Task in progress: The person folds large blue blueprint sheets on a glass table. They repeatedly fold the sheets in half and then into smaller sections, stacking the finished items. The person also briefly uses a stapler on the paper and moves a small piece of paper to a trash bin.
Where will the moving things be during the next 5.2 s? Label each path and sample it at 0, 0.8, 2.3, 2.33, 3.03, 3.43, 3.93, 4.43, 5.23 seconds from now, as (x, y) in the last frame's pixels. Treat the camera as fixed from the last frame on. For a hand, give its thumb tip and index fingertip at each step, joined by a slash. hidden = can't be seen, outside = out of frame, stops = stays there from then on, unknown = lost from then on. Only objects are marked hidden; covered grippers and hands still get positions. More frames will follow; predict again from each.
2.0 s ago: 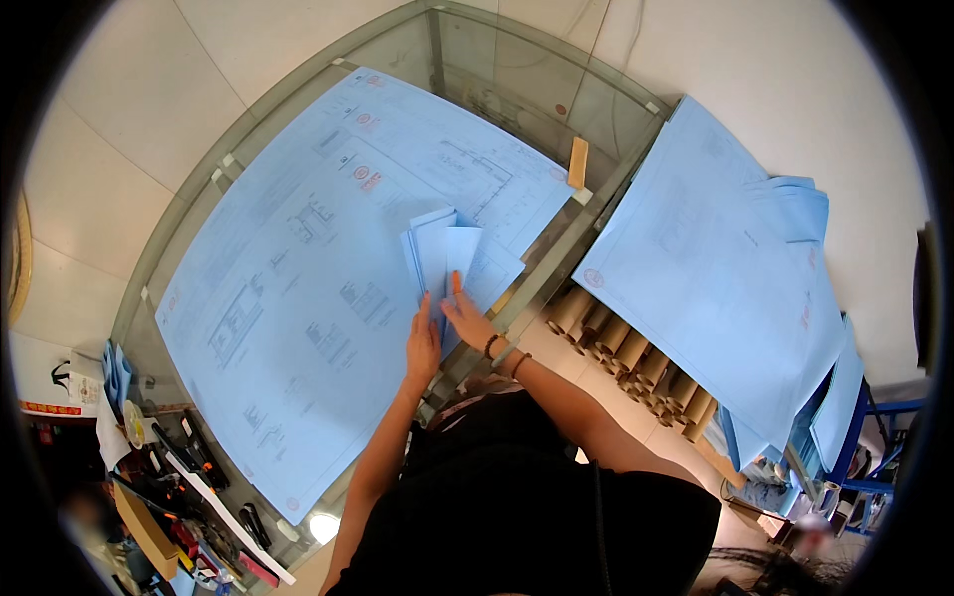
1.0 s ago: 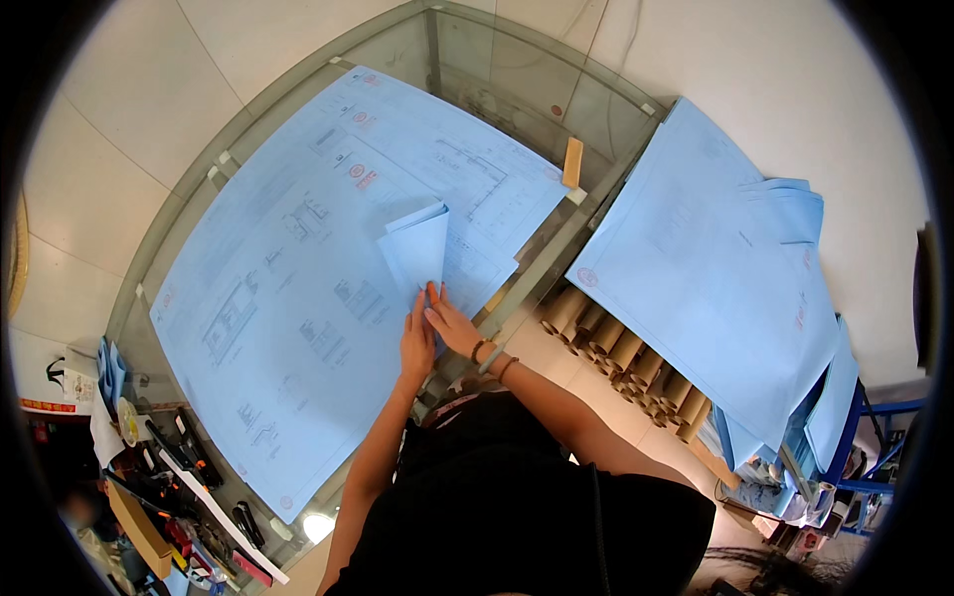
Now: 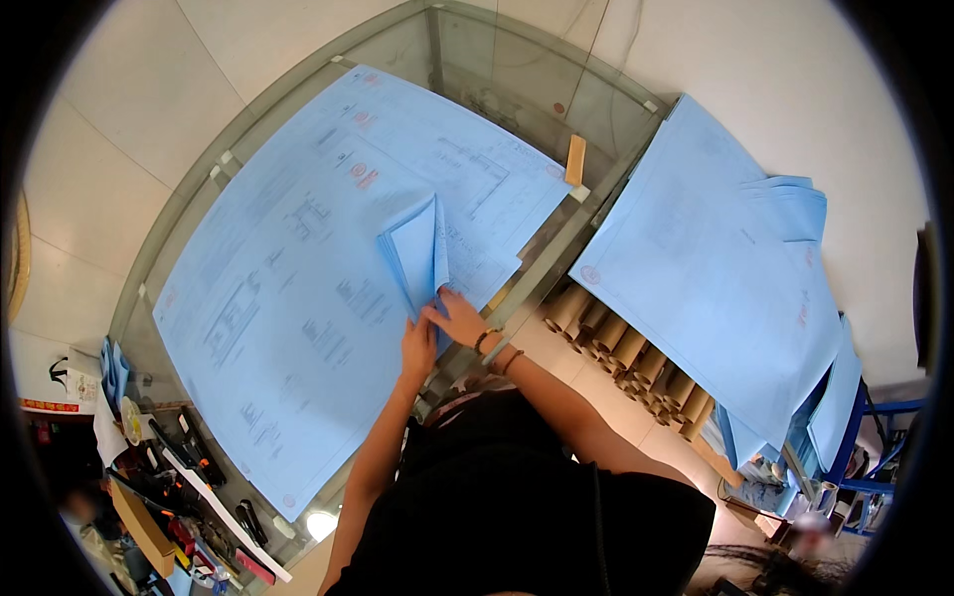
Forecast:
blue blueprint sheets with technical drawings: (324, 313) (324, 308) (322, 314) (326, 310) (315, 310) (281, 301) (202, 205) (214, 217) (224, 225)
left hand: (428, 325)/(430, 304) (407, 354)/(406, 336) (239, 456)/(231, 452) (239, 449)/(230, 446) (213, 431)/(219, 433) (187, 438)/(188, 448) (106, 446)/(101, 439) (93, 426)/(93, 420) (119, 454)/(117, 444)
right hand: (428, 310)/(442, 286) (444, 297)/(447, 302) (474, 214)/(483, 206) (471, 212)/(480, 202) (419, 183)/(432, 186) (381, 176)/(396, 171) (426, 48)/(429, 35) (430, 37)/(431, 33) (449, 74)/(449, 73)

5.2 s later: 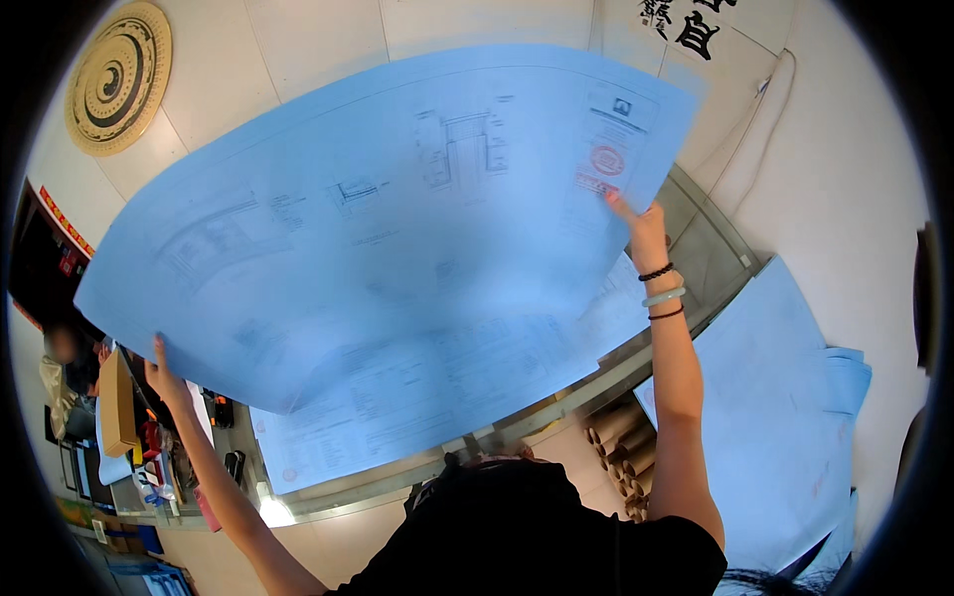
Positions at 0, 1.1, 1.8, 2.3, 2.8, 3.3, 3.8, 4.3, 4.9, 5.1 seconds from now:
blue blueprint sheets with technical drawings: (395, 223) (418, 263) (434, 329) (430, 333) (443, 329) (435, 330) (442, 326) (447, 327) (439, 322) (440, 322)
left hand: (155, 339)/(157, 330) (196, 347)/(202, 352) (268, 377)/(263, 375) (278, 407)/(262, 397) (281, 395)/(270, 387) (276, 422)/(276, 423) (289, 418)/(283, 409) (300, 423)/(296, 413) stops
right hand: (612, 192)/(610, 191) (606, 231)/(606, 232) (570, 299)/(577, 288) (576, 314)/(580, 301) (596, 321)/(597, 309) (622, 371)/(620, 368) (583, 382)/(582, 378) (631, 402)/(619, 409) (719, 503)/(714, 491) (727, 511)/(722, 501)

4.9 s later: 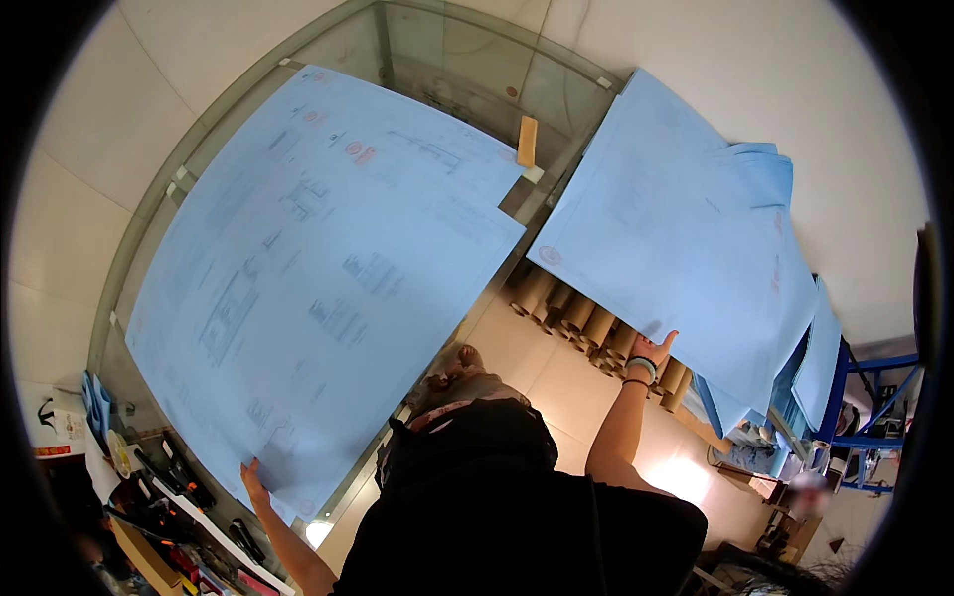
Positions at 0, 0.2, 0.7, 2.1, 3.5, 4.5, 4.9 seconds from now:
blue blueprint sheets with technical drawings: (313, 283) (315, 282) (314, 283) (309, 311) hidden hidden hidden
blue blueprint sheets with title cover: (674, 238) (674, 236) (675, 230) (406, 170) (250, 374) (278, 379) (282, 405)
left hand: (255, 459)/(249, 451) (255, 458)/(250, 452) (247, 455)/(253, 448) (263, 454)/(261, 450) (265, 448)/(266, 441) (241, 442)/(257, 435) (279, 478)/(289, 470)
right hand: (680, 331)/(668, 320) (692, 336)/(682, 326) (683, 328)/(684, 321) (475, 225)/(484, 208) (399, 365)/(399, 353) (393, 369)/(395, 347) (390, 366)/(392, 354)

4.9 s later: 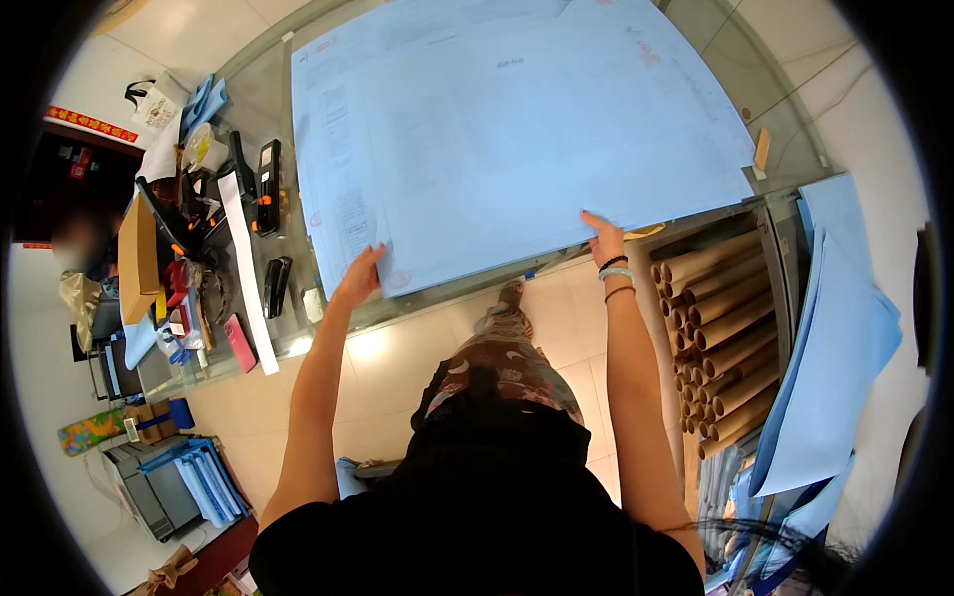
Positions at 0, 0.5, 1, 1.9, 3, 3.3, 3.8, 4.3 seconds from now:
blue blueprint sheets with title cover: (529, 137) (503, 117) (518, 122) (539, 123) (517, 131) (524, 127) stops
left hand: (377, 242)/(389, 245) (386, 261)/(390, 256) (390, 265)/(395, 259) (386, 266)/(391, 260) (392, 222)/(373, 204) (388, 221)/(378, 213) (386, 222)/(371, 217) (384, 222)/(381, 209)
right hand: (584, 212)/(586, 207) (582, 209)/(582, 200) (582, 212)/(582, 208) (603, 217)/(595, 233) (625, 226)/(619, 227) (623, 231)/(618, 232) (633, 276)/(629, 267) (611, 277)/(587, 271)

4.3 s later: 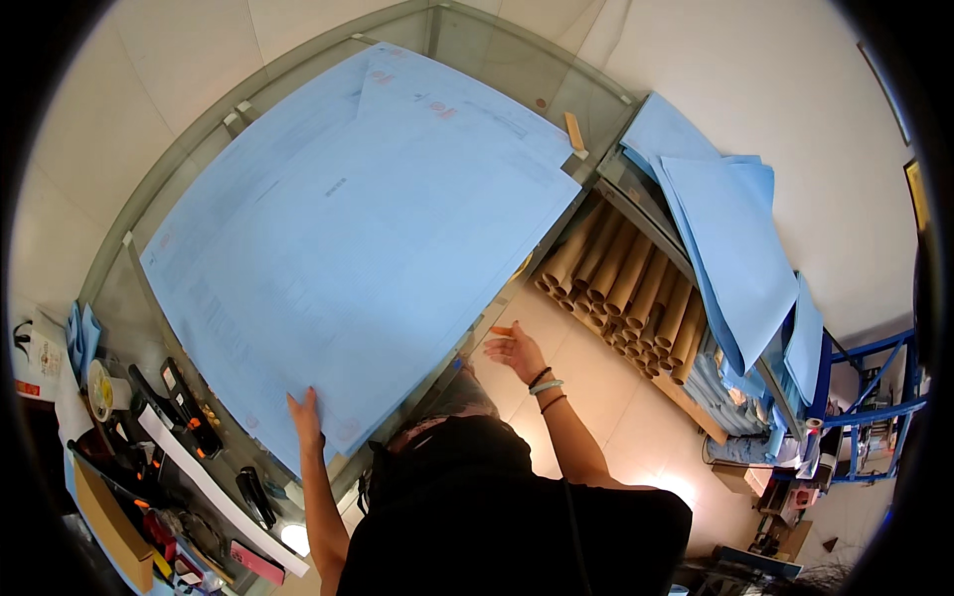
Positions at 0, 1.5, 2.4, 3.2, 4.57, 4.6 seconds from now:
blue blueprint sheets with title cover: (380, 238) (396, 204) (378, 214) stops
small black stapler: (255, 496) (255, 496) (255, 496) (255, 496) (356, 385) (360, 380)
left hand: (309, 391)/(297, 380) (367, 335)/(361, 328) (364, 330)/(355, 334) (251, 460)/(223, 460) (356, 402)/(344, 390) (364, 394)/(352, 382)
right hand: (518, 321)/(495, 329) (500, 262)/(489, 267) (414, 354)/(408, 354) (410, 363)/(412, 357) (402, 363)/(405, 357) (401, 364)/(405, 358)

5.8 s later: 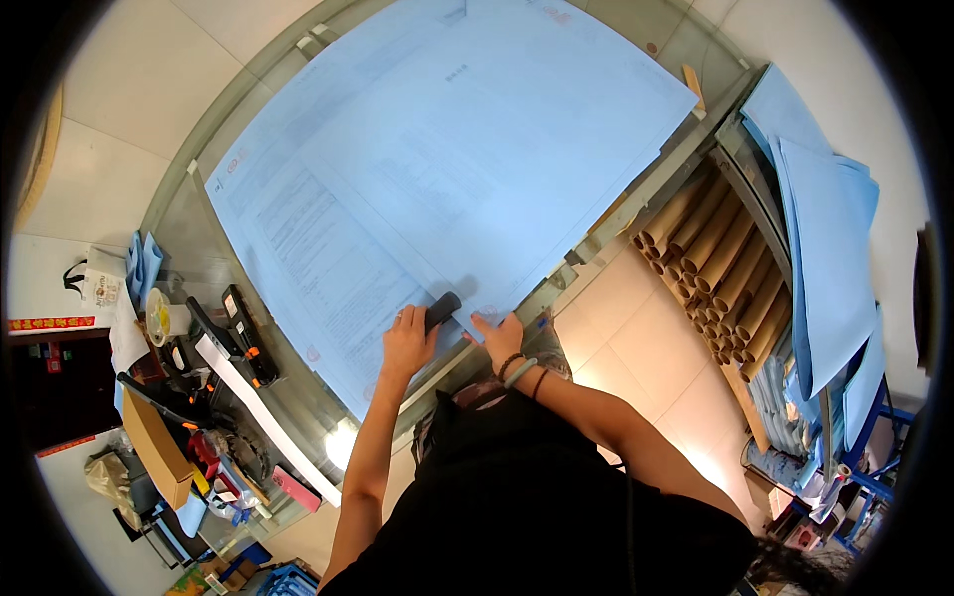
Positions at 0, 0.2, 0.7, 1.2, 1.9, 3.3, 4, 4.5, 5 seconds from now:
blue blueprint sheets with title cover: (484, 146) (489, 147) (486, 146) (485, 147) (491, 145) (533, 181) (523, 171) stops
small black stapler: (435, 314) (447, 306) hidden hidden (437, 314) (375, 277) (367, 298) (367, 298) (369, 284)
left hand: (437, 328)/(425, 313) (458, 300)/(444, 285) (495, 293)/(480, 295) (495, 295)/(477, 305) (439, 328)/(423, 312) (381, 284)/(362, 281) (419, 241)/(405, 248) (428, 252)/(415, 260) (371, 305)/(363, 276)
right hand: (475, 315)/(482, 313) (474, 315)/(485, 315) (475, 322)/(481, 321) (490, 333)/(491, 339) (486, 319)/(490, 323) (589, 350)/(592, 352) (609, 330)/(605, 327) (650, 267)/(639, 267) (649, 257)/(644, 253)

